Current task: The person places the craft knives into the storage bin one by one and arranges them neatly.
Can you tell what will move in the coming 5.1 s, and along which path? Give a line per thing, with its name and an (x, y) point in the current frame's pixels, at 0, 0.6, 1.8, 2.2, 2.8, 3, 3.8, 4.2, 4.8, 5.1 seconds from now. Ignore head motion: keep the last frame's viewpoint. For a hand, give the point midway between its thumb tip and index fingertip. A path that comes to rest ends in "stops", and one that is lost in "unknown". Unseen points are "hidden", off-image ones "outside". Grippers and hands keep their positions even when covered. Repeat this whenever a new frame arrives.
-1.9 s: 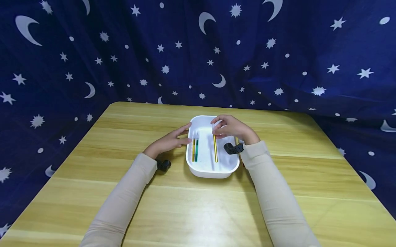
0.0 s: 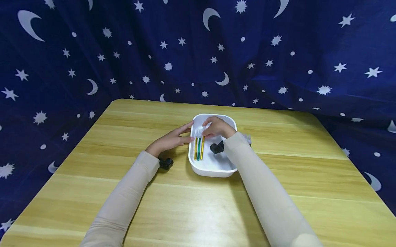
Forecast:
right hand: (207, 132) (206, 134) (204, 127) (210, 123) (223, 116) (228, 113) (244, 113) (249, 114) (255, 122) (256, 125)

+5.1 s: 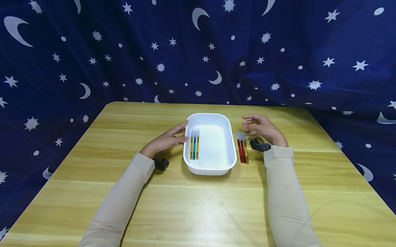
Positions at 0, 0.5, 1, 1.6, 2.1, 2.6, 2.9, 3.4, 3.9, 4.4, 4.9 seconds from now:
gold craft knife with clear cap: (246, 149) (246, 149) (246, 149) (246, 148) (248, 147) (249, 141) (249, 137) (246, 133) (237, 133) (229, 135) (222, 138)
right hand: (250, 122) (248, 128) (249, 133) (249, 137) (252, 133) (254, 125) (253, 120) (249, 116) (241, 115) (233, 118) (224, 120)

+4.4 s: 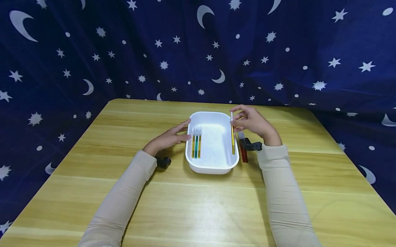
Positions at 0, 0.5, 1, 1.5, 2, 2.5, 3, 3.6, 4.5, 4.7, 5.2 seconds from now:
gold craft knife with clear cap: (233, 134) (225, 137) (219, 140) (212, 143) (207, 142) (204, 144) stops
right hand: (236, 117) (227, 119) (221, 123) (214, 127) (211, 127) (208, 130) (206, 131) (206, 132) (206, 127) (204, 125) (206, 123)

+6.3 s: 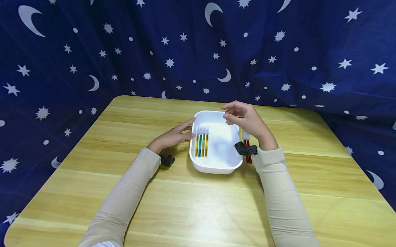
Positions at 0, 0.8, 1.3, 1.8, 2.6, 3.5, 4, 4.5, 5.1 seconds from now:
right hand: (228, 113) (243, 112) (249, 115) (252, 121) (254, 128) (252, 134) (252, 135) (254, 134) (256, 131)

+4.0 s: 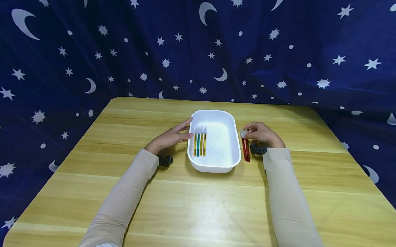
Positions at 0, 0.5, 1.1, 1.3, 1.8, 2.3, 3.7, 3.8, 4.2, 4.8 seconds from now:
red craft knife with clear cap: (247, 147) (251, 147) (251, 145) (252, 143) (250, 137) (247, 132) (228, 135) (226, 135) (220, 136) (213, 140)
right hand: (249, 133) (251, 132) (253, 130) (253, 127) (254, 121) (251, 115) (229, 117) (228, 118) (222, 120) (216, 126)

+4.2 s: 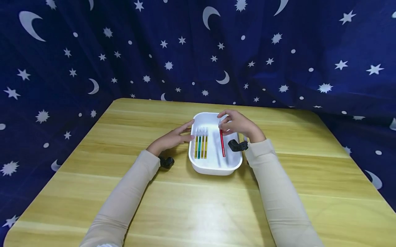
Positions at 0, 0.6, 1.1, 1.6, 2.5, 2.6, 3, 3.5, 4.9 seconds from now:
red craft knife with clear cap: (222, 139) (215, 142) (211, 144) (210, 146) stops
right hand: (223, 123) (217, 128) (215, 131) (215, 133) (215, 131) (215, 130) (215, 127) (222, 124) (246, 115)

